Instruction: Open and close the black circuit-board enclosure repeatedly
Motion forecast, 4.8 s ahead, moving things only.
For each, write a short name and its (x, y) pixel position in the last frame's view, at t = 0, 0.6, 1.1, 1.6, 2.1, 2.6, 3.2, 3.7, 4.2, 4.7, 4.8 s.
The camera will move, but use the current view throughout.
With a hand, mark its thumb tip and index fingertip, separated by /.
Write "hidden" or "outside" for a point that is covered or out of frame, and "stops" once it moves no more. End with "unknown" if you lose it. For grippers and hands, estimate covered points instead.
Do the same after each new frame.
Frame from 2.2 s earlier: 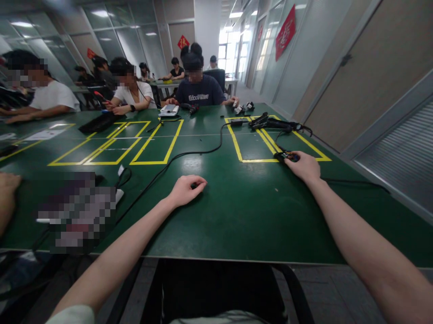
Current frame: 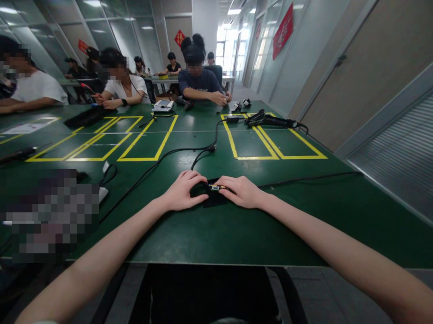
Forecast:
black enclosure base: (215, 201) (215, 201) (215, 201) (220, 203) (217, 193) (219, 194) (219, 194) (217, 198) (216, 199) (215, 190) (214, 190)
black enclosure lid: (213, 183) (211, 182) (212, 176) (213, 174) stops
left hand: (207, 196)/(207, 185) (204, 198)/(205, 186) (200, 187)/(203, 180) (199, 181)/(200, 182) (199, 182)/(200, 183) (197, 177)/(198, 180) (210, 196)/(211, 189) (204, 196)/(207, 193) (202, 197)/(200, 200) (200, 187)/(203, 188) (200, 187)/(204, 187)
right hand: (218, 192)/(212, 191) (218, 188)/(212, 187) (217, 195)/(210, 180) (221, 190)/(213, 178) (224, 186)/(216, 173) (229, 182)/(224, 176) (232, 190)/(233, 190) (229, 191)/(235, 197) (228, 193)/(233, 199) (224, 181)/(229, 193) (224, 182)/(229, 193)

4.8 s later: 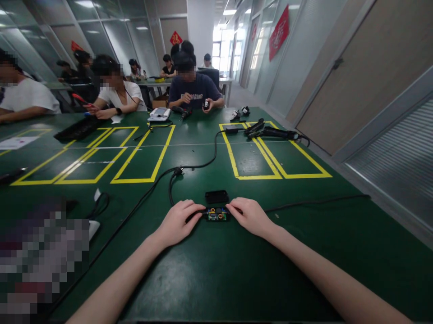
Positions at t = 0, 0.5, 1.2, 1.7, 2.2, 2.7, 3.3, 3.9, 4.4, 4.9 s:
black enclosure base: (216, 218) (217, 217) (218, 218) (218, 218) (218, 218) (218, 219) (217, 218) (218, 217) (218, 221) (241, 185)
black enclosure lid: (216, 197) (216, 197) (217, 198) (216, 201) (217, 208) (218, 213) (217, 212) (218, 212) (218, 216) (241, 181)
left hand: (200, 213)/(205, 211) (202, 213)/(207, 213) (207, 209)/(212, 203) (203, 208)/(209, 202) (207, 220)/(209, 206) (208, 223)/(209, 214) (213, 222)/(212, 209) (216, 218)/(215, 206) (217, 223)/(219, 206) (210, 214)/(216, 196)
right hand: (227, 205)/(232, 216) (226, 206)/(233, 216) (227, 203)/(223, 194) (225, 204)/(222, 196) (229, 209)/(226, 206) (227, 220)/(234, 214) (222, 220)/(218, 213) (220, 217)/(215, 209) (222, 221)/(215, 210) (243, 191)/(249, 186)

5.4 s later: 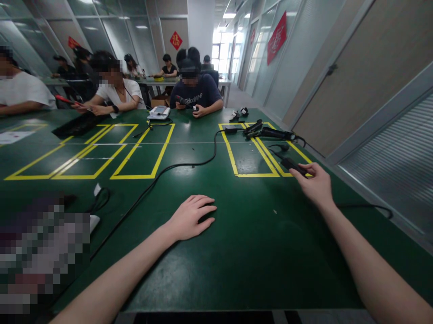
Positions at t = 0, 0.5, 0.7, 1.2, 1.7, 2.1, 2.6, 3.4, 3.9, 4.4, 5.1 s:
green circuit board with black power cord: hidden hidden (289, 174) (293, 172) (290, 172) (291, 172) (296, 173) (255, 183) (220, 220) (221, 222) (219, 217)
black enclosure base: (292, 167) (292, 175) (290, 178) (291, 176) (287, 175) (287, 175) (287, 174) (247, 187) (201, 225) (202, 228) (215, 234)
black enclosure lid: (293, 164) (293, 171) (300, 169) (303, 176) (297, 174) (294, 172) (288, 170) (253, 177) (216, 209) (217, 209) (216, 205)
left hand: (213, 218)/(218, 210) (212, 219)/(217, 210) (212, 218)/(217, 210) (212, 218)/(218, 211) (212, 218)/(218, 211) (213, 219)/(217, 211) (212, 219)/(217, 211) (213, 218)/(219, 205) (217, 226)/(215, 213) (217, 232)/(218, 217) (213, 218)/(207, 214)
right hand: (288, 169)/(297, 169) (286, 177)/(294, 171) (301, 169)/(296, 174) (290, 173)/(301, 164) (285, 176)/(292, 171) (286, 177)/(293, 172) (289, 175)/(294, 171) (253, 189)/(253, 183) (222, 226)/(216, 218) (221, 229)/(217, 221) (220, 225)/(214, 212)

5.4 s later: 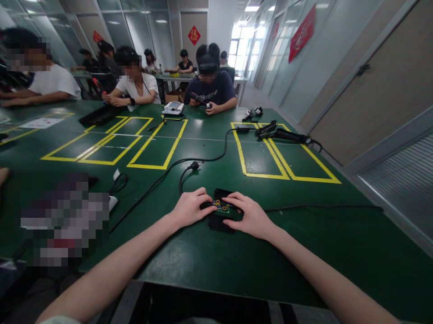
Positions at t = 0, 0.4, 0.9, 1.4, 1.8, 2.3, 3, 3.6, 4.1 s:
black enclosure base: (221, 224) (221, 224) (221, 224) (221, 224) (221, 224) (221, 224) (221, 214) stops
left hand: (216, 207)/(210, 206) (213, 206)/(212, 205) (210, 205)/(213, 198) (209, 199)/(212, 198) (209, 205)/(210, 205) (208, 212)/(212, 213) (209, 208)/(213, 208) stops
right hand: (225, 221)/(220, 202) (223, 212)/(218, 200) (225, 210)/(221, 198) (234, 205)/(233, 203) (235, 207)/(233, 209) (232, 213)/(230, 214) (232, 209)/(231, 211) (232, 209)/(229, 210) (233, 208)/(229, 208)

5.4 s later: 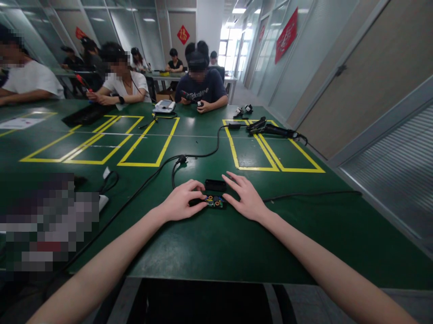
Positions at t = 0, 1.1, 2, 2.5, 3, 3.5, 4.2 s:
black enclosure lid: (215, 185) (215, 201) (218, 204) (218, 204) (219, 206) (217, 203) (220, 204)
left hand: (206, 205)/(204, 203) (210, 212)/(218, 197) (210, 213)/(217, 201) (210, 212)/(217, 202) (213, 212)/(216, 206) (214, 210)/(217, 199) (215, 210)/(221, 196)
right hand: (224, 194)/(219, 181) (227, 206)/(220, 203) (223, 210)/(218, 204) (225, 210)/(219, 205) (221, 213)/(213, 203) (218, 210)/(212, 201) (221, 207)/(216, 201)

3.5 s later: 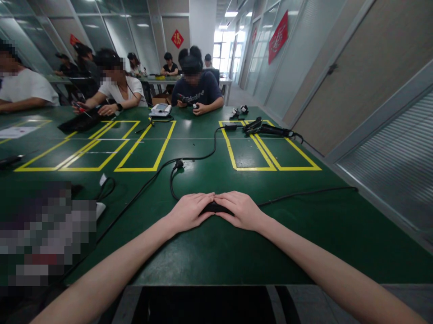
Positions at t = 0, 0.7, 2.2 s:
black enclosure lid: (216, 206) (219, 207) (224, 202)

